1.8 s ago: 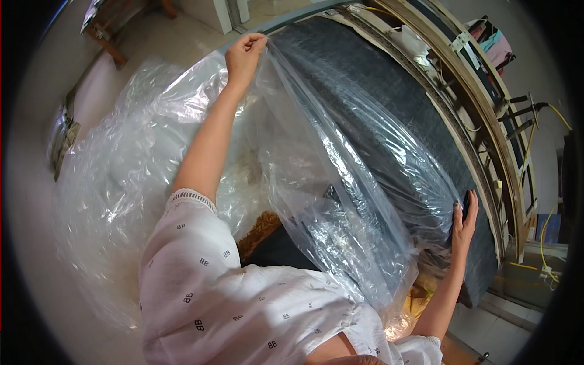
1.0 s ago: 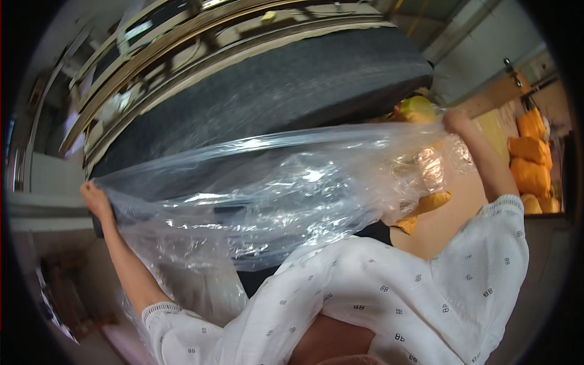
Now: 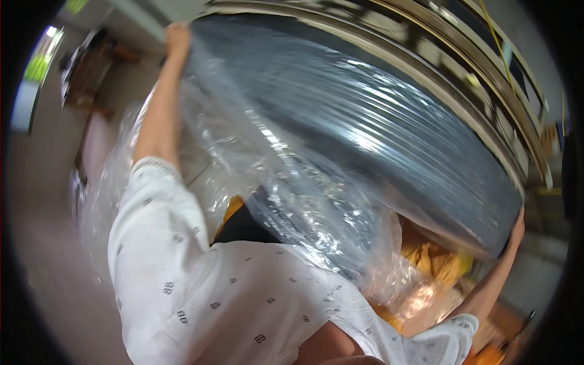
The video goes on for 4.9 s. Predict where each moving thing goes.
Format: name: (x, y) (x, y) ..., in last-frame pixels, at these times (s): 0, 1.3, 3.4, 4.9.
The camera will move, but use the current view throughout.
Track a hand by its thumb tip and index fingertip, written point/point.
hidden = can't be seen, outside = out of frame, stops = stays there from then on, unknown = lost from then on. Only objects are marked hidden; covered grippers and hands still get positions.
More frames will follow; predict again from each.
large clear plastic bag: (328, 164) (293, 157) (335, 150) (346, 131)
left hand: (182, 23)/(182, 27) (182, 19)/(182, 20) (161, 26)/(161, 29) (181, 18)/(185, 17)
right hand: (522, 209)/(521, 206) (361, 273)/(367, 275) (528, 176)/(530, 172) (528, 178)/(530, 180)

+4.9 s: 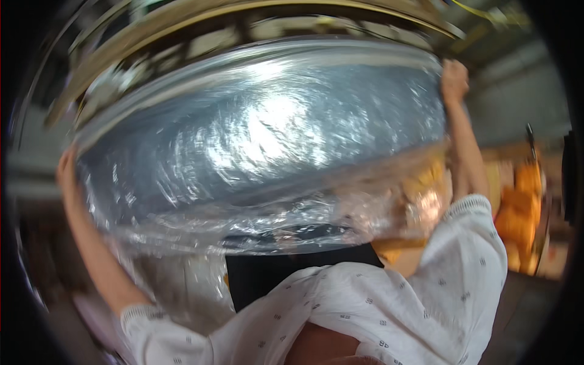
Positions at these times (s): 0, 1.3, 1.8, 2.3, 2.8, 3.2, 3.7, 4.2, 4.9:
large clear plastic bag: (265, 155) (352, 184) (354, 194) (354, 184) (354, 187) (348, 176) (350, 166) (342, 177) (341, 179)
left hand: (69, 150)/(72, 147) (97, 248)/(95, 239) (107, 248)/(103, 236) (118, 243)/(115, 232) (125, 243)/(124, 234) (114, 243)/(121, 242) (106, 211)/(113, 209) (103, 223)/(109, 216) (103, 235)/(107, 227)
right hand: (449, 63)/(450, 63) (420, 133)/(428, 114) (432, 125)/(437, 120) (431, 90)/(431, 86) (438, 115)/(440, 112) (438, 96)/(435, 92) (445, 75)/(445, 73) (421, 127)/(426, 106) (423, 119)/(423, 99)

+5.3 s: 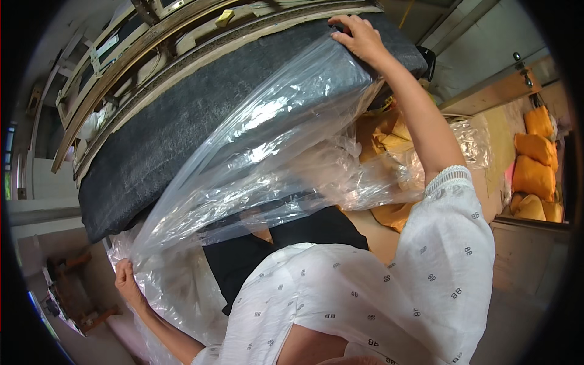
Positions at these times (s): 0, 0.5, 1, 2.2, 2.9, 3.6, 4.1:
large clear plastic bag: (274, 151) (229, 149) (227, 141) (225, 145) (195, 157) (160, 200) (213, 129)
left hand: (126, 264)/(129, 261) (85, 178)/(86, 176) (92, 140)/(94, 144) (148, 99)/(145, 99) (115, 252)/(108, 257) (82, 238)/(82, 234) (97, 137)/(99, 136)
right hand: (335, 32)/(338, 27) (328, 7)/(333, 8) (336, 3)/(342, 3) (335, 19)/(331, 5) (265, 66)/(252, 48) (243, 19)/(243, 20) (339, 7)/(343, 8)

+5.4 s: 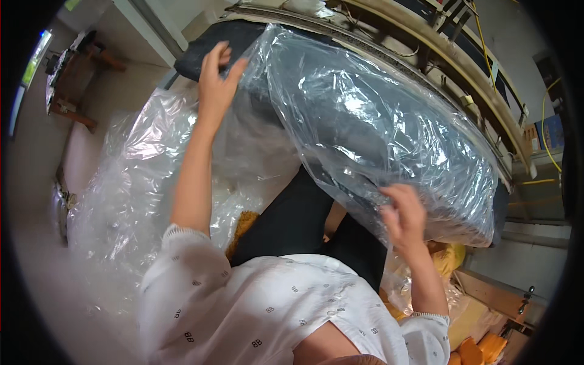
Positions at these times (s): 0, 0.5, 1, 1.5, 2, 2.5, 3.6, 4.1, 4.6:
large clear plastic bag: (374, 137) (349, 134) (383, 159) (400, 190) (413, 191) (419, 195) (415, 202) (330, 191) (358, 202)
left hand: (247, 63)/(226, 45) (209, 132)/(213, 117) (336, 252)/(355, 218) (349, 231)/(341, 219) (395, 179)/(406, 178) (392, 214)/(406, 208) (357, 177)/(358, 167) (169, 51)/(168, 50) (224, 25)/(223, 28)
right hand: (383, 210)/(388, 190) (397, 178)/(395, 175) (465, 188)/(459, 171) (398, 209)/(388, 189) (404, 240)/(403, 209) (404, 237)/(400, 228) (391, 256)/(393, 249) (408, 305)/(413, 302) (381, 275)/(386, 268)

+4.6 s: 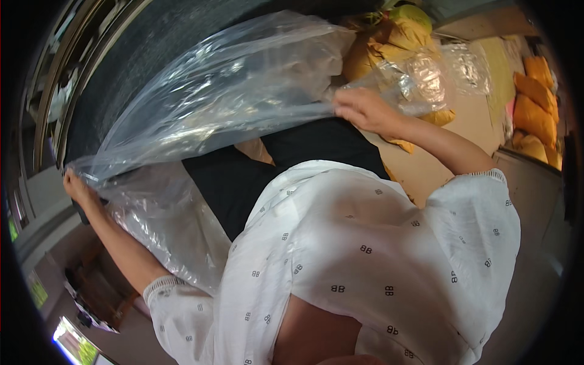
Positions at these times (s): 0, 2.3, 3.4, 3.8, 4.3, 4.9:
large clear plastic bag: (237, 105) (219, 59) (177, 92) (137, 149) (221, 131) (241, 74)
left hand: (68, 168)/(71, 167) (73, 193)/(74, 194) (61, 174)/(63, 174) (60, 174)/(62, 173) (54, 187)/(55, 189) (73, 205)/(73, 208)
right hand: (342, 121)/(339, 110) outside (175, 215)/(176, 208) unknown

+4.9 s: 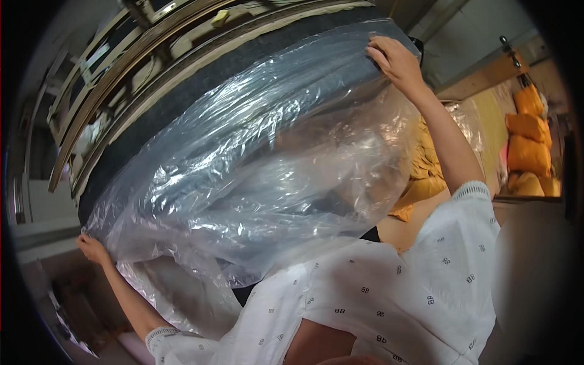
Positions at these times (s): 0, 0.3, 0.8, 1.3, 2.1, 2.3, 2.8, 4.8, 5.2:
large clear plastic bag: (265, 164) (266, 160) (271, 163) (226, 149) (215, 157) (214, 160) (211, 160) (207, 197) (275, 173)
left hand: (81, 235)/(80, 236) (79, 234)/(79, 237) (88, 280)/(88, 274) (70, 227)/(73, 222) (74, 179)/(75, 184) (71, 188)/(75, 191) (71, 193)/(77, 197) (59, 186)/(55, 173) (228, 106)/(226, 105)
right hand: (375, 52)/(378, 44) (370, 34)/(376, 34) (358, 31)/(355, 24) outside outside outside outside/(378, 1) (307, 79)/(316, 87) (389, 99)/(392, 97)

